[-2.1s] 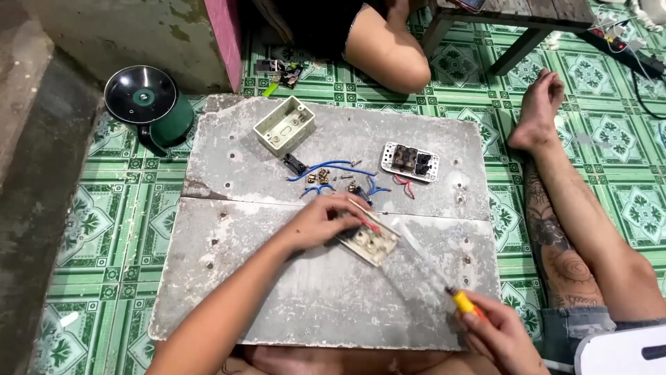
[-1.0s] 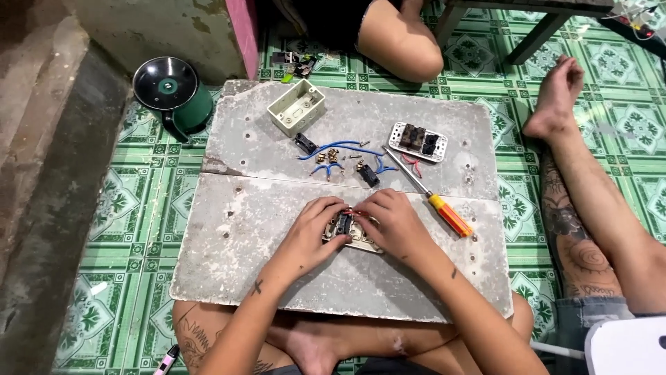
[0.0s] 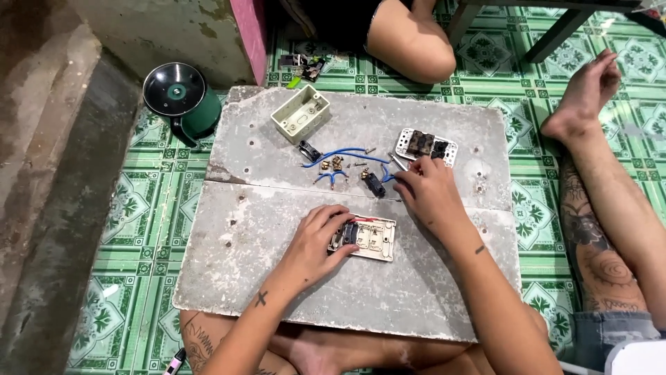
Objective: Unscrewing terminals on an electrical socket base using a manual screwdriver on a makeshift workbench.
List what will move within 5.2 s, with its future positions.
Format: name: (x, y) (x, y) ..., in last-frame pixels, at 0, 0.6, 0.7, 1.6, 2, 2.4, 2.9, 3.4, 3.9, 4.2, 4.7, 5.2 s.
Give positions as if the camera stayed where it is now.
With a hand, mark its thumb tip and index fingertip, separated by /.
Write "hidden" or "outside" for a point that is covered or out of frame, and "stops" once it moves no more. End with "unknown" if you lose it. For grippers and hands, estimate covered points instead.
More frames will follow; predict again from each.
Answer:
short blue wire: (388, 176) (390, 173) (390, 172) (394, 184) stops
left hand: (354, 248)/(355, 215) (357, 247)/(354, 213) (357, 246)/(354, 215) (355, 245)/(354, 214) (361, 236)/(360, 209) (361, 233)/(363, 206) (358, 237)/(362, 207) stops
right hand: (399, 187)/(398, 178) (401, 176)/(399, 172) (402, 173)/(399, 169) (400, 183)/(398, 175) (390, 200)/(388, 193) (373, 221)/(373, 213) (370, 217)/(372, 212) (367, 221)/(370, 218) (369, 222)/(371, 216) (372, 225)/(372, 218) (367, 223)/(368, 215) (373, 223)/(370, 215)

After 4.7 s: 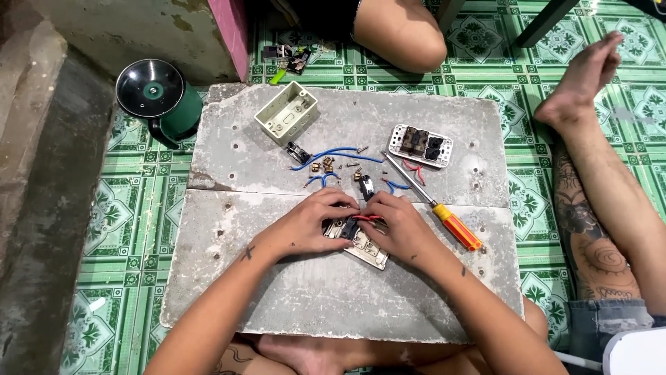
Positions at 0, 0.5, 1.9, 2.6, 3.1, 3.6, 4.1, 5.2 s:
cream socket base with red wires: (358, 239) (358, 239) (358, 238) (349, 240) (346, 239) (343, 240) (341, 234) (347, 218)
left hand: (352, 248)/(358, 213) (350, 248)/(356, 212) (351, 248)/(354, 215) (336, 235)/(352, 213) (337, 230)/(350, 206) (342, 229)/(350, 214) (341, 225)/(349, 211) (342, 211)/(346, 199)
right hand: (363, 227)/(363, 219) (369, 226)/(366, 218) (361, 226)/(361, 221) (368, 244)/(364, 214) (373, 237)/(359, 213) (361, 232)/(358, 224) (360, 224)/(363, 223) (358, 242)/(354, 202)

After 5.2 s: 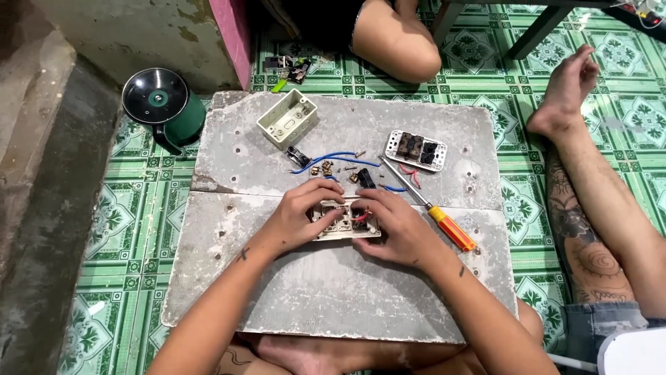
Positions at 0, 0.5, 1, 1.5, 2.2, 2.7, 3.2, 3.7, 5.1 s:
cream socket base with red wires: (346, 220) (352, 211) (357, 208) (354, 206) (341, 213) (340, 203) (331, 210) stops
left hand: (341, 213)/(345, 201) (354, 222)/(354, 215) (357, 224)/(352, 207) (352, 220)/(354, 209) (337, 217)/(342, 190) (343, 201)/(331, 184) (336, 204)/(330, 187) (334, 206)/(324, 175) (338, 213)/(332, 173)
right hand: (357, 243)/(352, 204) (358, 230)/(359, 205) (355, 225)/(357, 203) (354, 223)/(355, 201) (359, 230)/(355, 213) (357, 222)/(357, 199) (363, 228)/(352, 206) (365, 230)/(343, 200) (356, 230)/(344, 202)

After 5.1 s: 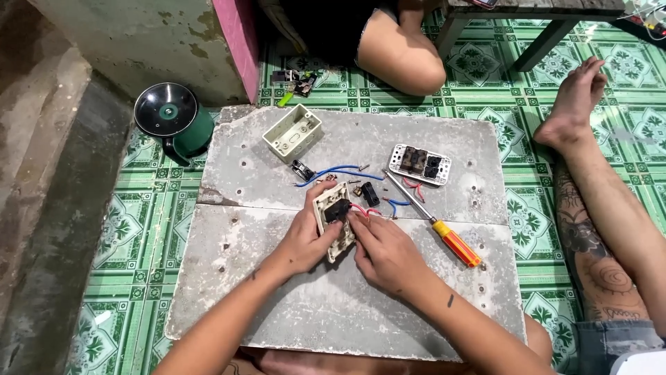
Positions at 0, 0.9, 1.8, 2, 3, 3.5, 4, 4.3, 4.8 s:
yellow and red screwdriver: (433, 220) (433, 220) (433, 220) (433, 220) (428, 186) (453, 183) (368, 200) (356, 194) (352, 188)
cream socket base with red wires: (336, 220) (330, 221) (316, 235) (329, 240) (342, 246) stops
left hand: (339, 225)/(334, 185) (328, 221)/(330, 187) (307, 220)/(330, 214) (321, 231)/(341, 212) (344, 238)/(353, 225) (343, 234)/(347, 224) stops
right hand: (357, 242)/(345, 214) (360, 247)/(342, 213) (348, 247)/(334, 236) (358, 241)/(354, 238) (436, 200)/(430, 183) (471, 191)/(508, 168) (375, 192)/(370, 150) (368, 175)/(357, 145) (369, 178)/(362, 153)

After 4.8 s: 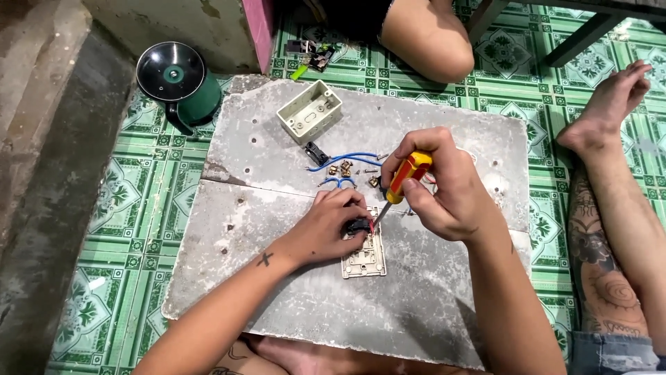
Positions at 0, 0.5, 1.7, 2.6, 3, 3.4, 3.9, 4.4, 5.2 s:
yellow and red screwdriver: (394, 195) (395, 199) (387, 204) (434, 182) (419, 195) (410, 148) stops
cream socket base with red wires: (362, 244) (364, 243) (364, 244) (362, 243) (362, 248) (400, 219) (436, 190) (430, 182) (406, 196)
left hand: (361, 237)/(367, 225) (363, 237)/(367, 223) (362, 237)/(368, 223) (368, 235)/(371, 220) (378, 236)/(381, 228) (419, 215)/(426, 190) (413, 230)/(428, 194) (413, 230)/(417, 195) (388, 211)/(388, 205)
right hand: (409, 182)/(406, 154) (407, 190)/(414, 159) (388, 215)/(381, 182) (446, 202)/(468, 202) (418, 214)/(419, 209) (421, 220)/(398, 182) (431, 214)/(454, 149) (407, 215)/(443, 153) (399, 213)/(425, 178)

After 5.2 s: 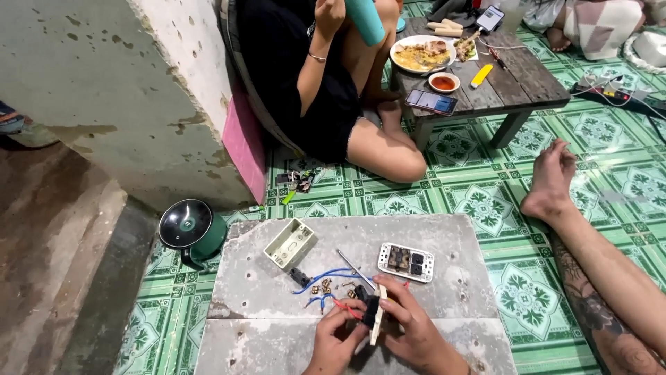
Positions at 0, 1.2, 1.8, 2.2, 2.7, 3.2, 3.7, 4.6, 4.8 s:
cream socket base with red wires: (376, 314) (371, 314) (368, 317) (369, 318) (373, 316) (376, 324) (369, 328) (367, 327) (363, 320)
left hand: (367, 329)/(366, 323) (361, 327)/(363, 312) (363, 328)/(361, 305) (362, 333)/(362, 298) (363, 333)/(363, 300) (358, 344)/(350, 286) (359, 319)/(355, 284) (358, 315)/(353, 286) (352, 310)/(352, 283)
right hand: (374, 330)/(377, 302) (375, 335)/(372, 299) (370, 336)/(368, 300) (371, 337)/(367, 299) (374, 338)/(372, 296) (396, 313)/(373, 298) (382, 320)/(366, 308) (378, 326)/(373, 312) (372, 331)/(371, 301)

